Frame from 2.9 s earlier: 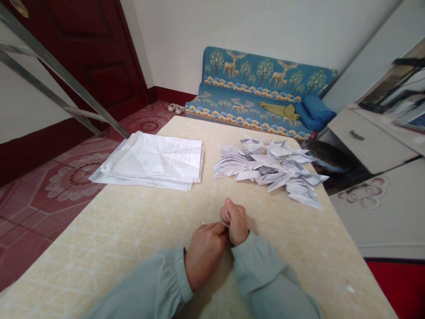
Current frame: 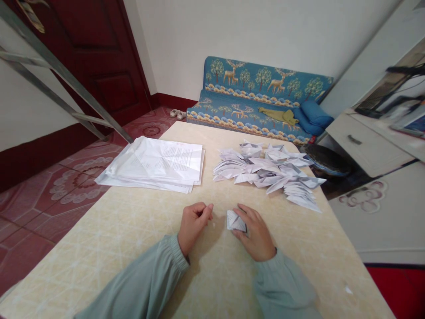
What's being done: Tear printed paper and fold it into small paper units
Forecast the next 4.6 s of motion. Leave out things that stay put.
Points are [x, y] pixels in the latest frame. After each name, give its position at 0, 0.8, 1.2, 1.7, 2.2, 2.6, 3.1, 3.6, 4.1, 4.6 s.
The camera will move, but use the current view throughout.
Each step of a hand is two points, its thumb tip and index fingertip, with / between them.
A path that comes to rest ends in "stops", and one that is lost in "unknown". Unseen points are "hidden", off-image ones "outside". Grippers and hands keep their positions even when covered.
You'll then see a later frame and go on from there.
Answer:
small folded paper boat: [235, 222] [235, 215] [225, 216] [232, 224] [224, 219] stops
left hand: [212, 207]/[210, 222] [227, 226]/[228, 212] [217, 219]/[223, 218] [222, 224]/[230, 221] [224, 222]/[229, 216] [224, 223]/[232, 217] [222, 226]/[231, 217] [221, 230]/[231, 212] [217, 220]/[226, 212] [216, 215]/[221, 211]
right hand: [237, 230]/[234, 210] [241, 215]/[240, 213] [234, 222]/[235, 211] [231, 223]/[228, 218] [234, 222]/[232, 222] [232, 222]/[229, 221] [228, 224]/[228, 220] [231, 229]/[228, 220] [243, 222]/[237, 217] [236, 221]/[233, 224]

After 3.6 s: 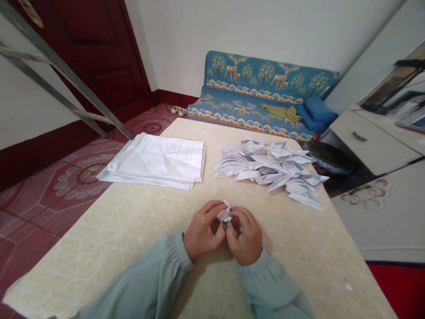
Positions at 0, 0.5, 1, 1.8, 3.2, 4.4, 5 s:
small folded paper boat: [225, 213] [227, 216] [226, 216] [224, 215] [225, 220] [226, 216] [229, 221]
left hand: [222, 225]/[232, 208] [218, 216]/[227, 208] [217, 211]/[222, 207] [212, 217]/[226, 203] [217, 218]/[223, 217] [222, 226]/[223, 220] [226, 223]/[226, 221]
right hand: [233, 224]/[229, 215] [245, 218]/[239, 213] [238, 217]/[234, 220] [237, 217]/[230, 214] [231, 220]/[228, 220] [231, 224]/[231, 223] [235, 219]/[239, 222]

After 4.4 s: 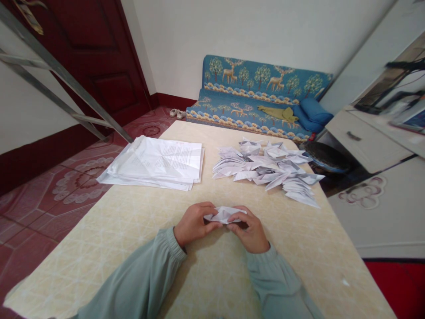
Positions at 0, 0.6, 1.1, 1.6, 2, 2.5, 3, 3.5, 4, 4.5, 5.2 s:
left hand: [221, 225]/[221, 220] [224, 222]/[224, 221] [221, 216]/[216, 205] [222, 219]/[222, 206] [222, 214]/[220, 213] [224, 219]/[222, 224] [222, 211]/[221, 208] [212, 217]/[220, 212] [212, 213]/[218, 210] [220, 212]/[211, 216] [224, 213]/[219, 213]
right hand: [229, 223]/[229, 222] [233, 218]/[237, 221] [227, 224]/[233, 221] [228, 220]/[231, 225] [222, 221]/[229, 215] [222, 222]/[224, 229] [226, 220]/[227, 228] [228, 223]/[222, 223] [224, 223]/[221, 225] [224, 224]/[223, 222] [236, 212]/[236, 216]

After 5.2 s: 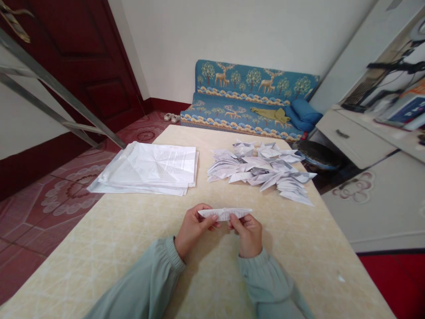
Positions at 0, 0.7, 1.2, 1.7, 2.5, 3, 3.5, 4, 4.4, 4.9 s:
small folded paper boat: [225, 214] [205, 222] [208, 215] [209, 224] [223, 211] [217, 209] [218, 206] [220, 206] [216, 207] [214, 216]
left hand: [219, 217]/[214, 217] [202, 202]/[202, 206] [210, 207]/[208, 215] [200, 201]/[198, 219] [220, 219]/[225, 208] [217, 216]/[225, 209] [219, 216]/[211, 207] [219, 219]/[223, 220] [218, 216]/[210, 218] [209, 208]/[204, 213]
right hand: [231, 215]/[231, 219] [206, 236]/[210, 248] [216, 225]/[218, 239] [218, 233]/[224, 249] [231, 216]/[231, 235] [224, 219]/[223, 236] [222, 219]/[219, 234] [223, 218]/[220, 231] [216, 223]/[215, 236] [225, 220]/[226, 232]

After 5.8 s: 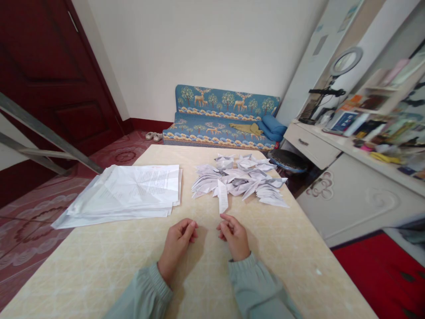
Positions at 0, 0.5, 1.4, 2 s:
small folded paper boat: [222, 197] [221, 200] [235, 216] [249, 204]
left hand: [197, 222]/[198, 230] [201, 228]/[201, 235] stops
right hand: [223, 223]/[221, 215] [218, 224]/[221, 210] [231, 229]/[238, 211] [241, 221]/[243, 205]

